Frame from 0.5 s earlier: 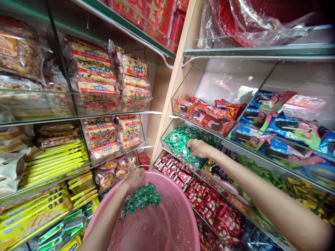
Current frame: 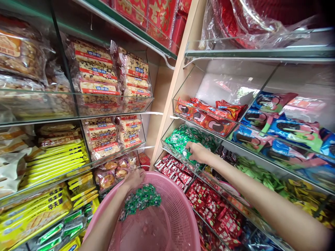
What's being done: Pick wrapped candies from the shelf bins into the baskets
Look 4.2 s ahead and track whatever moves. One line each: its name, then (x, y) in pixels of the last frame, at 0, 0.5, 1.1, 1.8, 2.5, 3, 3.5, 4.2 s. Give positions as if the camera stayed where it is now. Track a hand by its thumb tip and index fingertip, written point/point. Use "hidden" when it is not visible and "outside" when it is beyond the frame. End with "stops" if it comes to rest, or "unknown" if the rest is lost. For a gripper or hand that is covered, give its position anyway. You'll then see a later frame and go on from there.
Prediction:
pink plastic basket: (146, 222) (145, 222) (145, 217) (145, 216) (144, 206) hidden hidden (145, 205)
right hand: (191, 158)/(187, 149) (195, 150)/(190, 138) (200, 161)/(191, 145) (196, 148)/(193, 142) (185, 152)/(189, 149) (184, 154)/(187, 151) (190, 148)/(188, 141) (189, 151)/(187, 143)

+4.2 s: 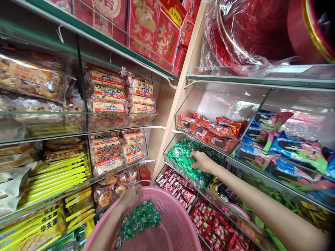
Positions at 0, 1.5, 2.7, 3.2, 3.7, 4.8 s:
pink plastic basket: (146, 229) (143, 232) outside outside outside (151, 250)
handful of green wrapped candies: hidden (195, 160) (180, 169) (135, 218) (129, 224) hidden
left hand: (143, 188)/(143, 191) (141, 188)/(142, 190) (142, 190)/(142, 194) (143, 193)/(142, 200) (148, 188)/(145, 198) (149, 192)/(147, 197)
right hand: (192, 166)/(190, 158) (195, 163)/(192, 160) (182, 173)/(178, 171) (138, 215)/(133, 216) (134, 221)/(128, 221) (160, 189)/(159, 190)

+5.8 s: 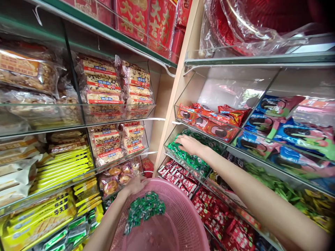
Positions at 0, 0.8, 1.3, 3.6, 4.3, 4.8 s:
pink plastic basket: (154, 225) (154, 224) (154, 226) (154, 238) (159, 231) (157, 228)
right hand: (180, 147)/(176, 145) (192, 151)/(191, 149) (191, 154)/(193, 152) unknown

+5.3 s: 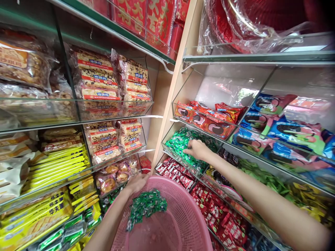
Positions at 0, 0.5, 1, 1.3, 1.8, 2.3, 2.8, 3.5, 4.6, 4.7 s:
pink plastic basket: (156, 222) (155, 222) (155, 223) (155, 223) (154, 223) (153, 223) (153, 222) (154, 227) (152, 235) (152, 235)
handful of green wrapped candies: hidden (189, 155) (189, 150) (191, 153) (190, 158) (193, 153) (191, 151) (191, 153) (157, 198) (156, 199)
right hand: (184, 152)/(189, 149) (188, 161)/(188, 158) (189, 154)/(190, 153) (191, 159)/(193, 157) (192, 164)/(193, 162) (194, 160)/(197, 158) (193, 157)/(191, 153) (190, 160)/(189, 152) (164, 196)/(156, 193) (164, 199)/(156, 194)

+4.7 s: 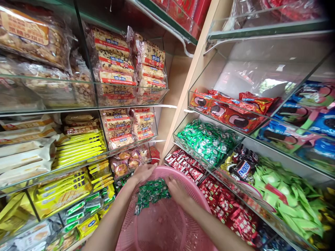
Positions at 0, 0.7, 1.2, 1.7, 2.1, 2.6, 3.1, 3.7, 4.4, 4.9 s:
pink plastic basket: (161, 216) (160, 219) (165, 213) (165, 208) stops
handful of green wrapped candies: hidden hidden hidden hidden hidden hidden hidden (193, 141) (201, 147) (202, 148)
right hand: (173, 186)/(165, 182) (165, 192)/(165, 186) (168, 176)/(169, 174) (190, 141)/(201, 142) (188, 143)/(195, 143) (190, 144)/(195, 143) (190, 143)/(194, 144) (193, 145)/(192, 143) (201, 154)/(199, 147) (202, 153)/(198, 147)

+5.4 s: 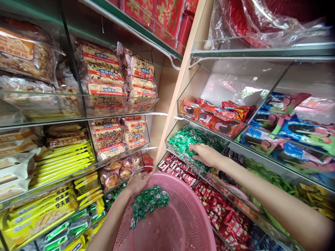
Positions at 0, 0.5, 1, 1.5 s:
pink plastic basket: (160, 220) (161, 233) (160, 235) (159, 235)
handful of green wrapped candies: (192, 153) (161, 196) (163, 197) (163, 198)
right hand: (195, 156)/(192, 152) (165, 195)/(159, 194) (168, 193)/(161, 190) (169, 198)/(163, 193)

